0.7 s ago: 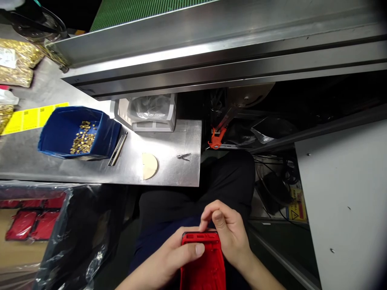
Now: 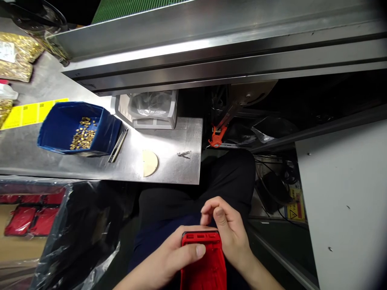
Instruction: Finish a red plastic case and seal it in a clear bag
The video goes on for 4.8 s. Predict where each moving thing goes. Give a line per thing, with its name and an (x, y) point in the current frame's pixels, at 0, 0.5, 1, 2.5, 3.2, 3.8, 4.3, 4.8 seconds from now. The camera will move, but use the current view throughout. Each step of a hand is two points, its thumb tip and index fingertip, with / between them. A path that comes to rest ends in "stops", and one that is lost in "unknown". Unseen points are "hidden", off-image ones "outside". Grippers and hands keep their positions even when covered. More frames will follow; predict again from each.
red plastic case with black trim: (204, 262) (203, 259) (205, 262) (200, 245) (203, 250) (194, 261) (197, 261) (196, 266)
small metal nail clipper: (184, 154) (184, 154) (184, 154) (199, 225) (220, 206) (208, 172) (207, 232) (203, 230)
left hand: (209, 247)/(218, 254) (207, 245)/(218, 242) outside/(217, 223) (210, 266)/(209, 206) (195, 257)/(214, 210) (185, 233)/(210, 218) (200, 262)/(214, 233) (201, 262)/(211, 235)
right hand: (214, 208)/(203, 219) (213, 207)/(203, 217) (210, 166)/(207, 166) (203, 236)/(200, 229) (224, 211)/(223, 201) (207, 176)/(208, 173) (214, 238)/(208, 236) (216, 241)/(208, 237)

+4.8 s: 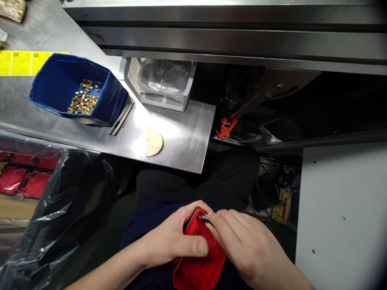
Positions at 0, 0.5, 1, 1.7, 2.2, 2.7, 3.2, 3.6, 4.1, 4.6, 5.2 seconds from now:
red plastic case with black trim: (200, 254) (201, 250) (197, 250) (180, 223) (172, 205) (166, 227) (166, 214) (172, 206) (177, 206) (181, 191) (180, 196)
small metal nail clipper: (207, 218) (244, 182) (232, 176) (203, 161) (217, 207) (189, 150) (181, 136) stops
left hand: (210, 252)/(214, 224) (208, 259)/(218, 223) (182, 241)/(205, 213) (160, 197)/(185, 191) (159, 187)/(178, 183) (145, 216)/(178, 188) (167, 212)/(170, 183) (174, 185)/(175, 181) (173, 180)/(180, 175) (177, 196)/(175, 167) (175, 185)/(184, 177)
right hand: (218, 231)/(209, 225) (240, 189)/(247, 178) (228, 179)/(229, 176) (202, 165)/(199, 164) (204, 210)/(206, 208) (184, 157)/(189, 153) (187, 158)/(192, 158) (168, 239)/(171, 229) (178, 222)/(176, 230) (184, 199)/(172, 200) (183, 187)/(171, 190)

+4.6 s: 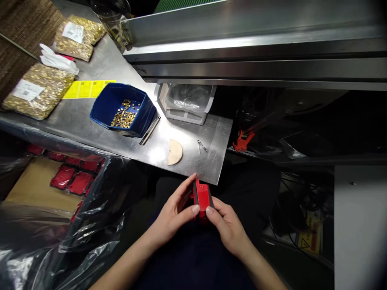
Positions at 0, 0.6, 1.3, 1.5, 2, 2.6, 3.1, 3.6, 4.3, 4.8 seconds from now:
red plastic case with black trim: (202, 199) (200, 204) (204, 207) (206, 206) (198, 197) (198, 207) (201, 208) (200, 210) (199, 223) (199, 223)
left hand: (199, 203)/(197, 175) (196, 193)/(204, 186) (198, 187)/(210, 186) (206, 200)/(211, 187) (193, 183)/(201, 177) (197, 188)/(204, 190) (198, 196)/(206, 186) (206, 208)/(207, 183) (210, 234)/(209, 194) (208, 233)/(207, 197)
right hand: (205, 207)/(194, 207) (204, 196)/(192, 198) (213, 195)/(199, 196) (217, 189)/(202, 195) (205, 206)/(200, 215) (204, 205)/(203, 218) (210, 194)/(208, 209) (206, 200)/(203, 210) (222, 227)/(207, 205) (220, 224)/(202, 199)

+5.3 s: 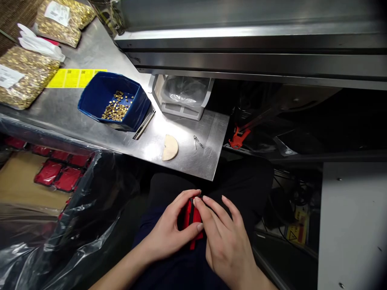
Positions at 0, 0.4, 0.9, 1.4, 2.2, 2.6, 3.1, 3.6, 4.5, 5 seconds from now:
red plastic case with black trim: (193, 222) (192, 223) (192, 223) (191, 216) (184, 203) (184, 205) (188, 207) (188, 204) (182, 179) (128, 198)
left hand: (201, 223)/(201, 192) (200, 225)/(198, 192) (192, 227)/(194, 193) (195, 212)/(195, 189) (181, 193)/(183, 185) (183, 192)/(185, 187) (188, 192)/(188, 188) (184, 186)/(187, 185) (149, 192)/(170, 169) (109, 196)/(135, 173)
right hand: (211, 225)/(195, 203) (212, 220)/(195, 193) (197, 215)/(192, 194) (196, 194)/(191, 195) (185, 220)/(187, 222) (187, 212)/(189, 220) (190, 200)/(199, 219) (189, 208)/(188, 213) (194, 180)/(192, 175) (163, 154)/(174, 145)

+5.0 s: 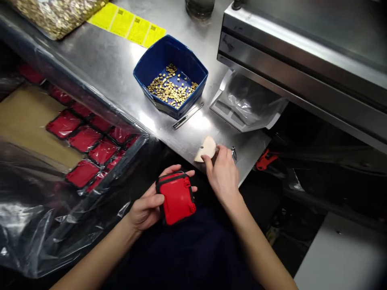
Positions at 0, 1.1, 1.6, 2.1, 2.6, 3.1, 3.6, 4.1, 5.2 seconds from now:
red plastic case with black trim: (176, 198) (204, 225) (201, 225) (196, 220) (196, 217) (196, 215) stops
beige half-round pad: (206, 149) (216, 232) (212, 234) (215, 222) (208, 220) (206, 220) stops
left hand: (165, 194)/(178, 168) (203, 195)/(215, 202) (203, 194)/(213, 203) (200, 190)/(209, 200) (201, 187)/(209, 197) stops
right hand: (205, 155)/(215, 149) (225, 240)/(228, 241) (216, 238)/(224, 241) (211, 229)/(213, 231) (208, 225)/(211, 228) (208, 222)/(216, 226) (209, 222)/(216, 226) (206, 223)/(212, 227) (209, 225)/(213, 229)

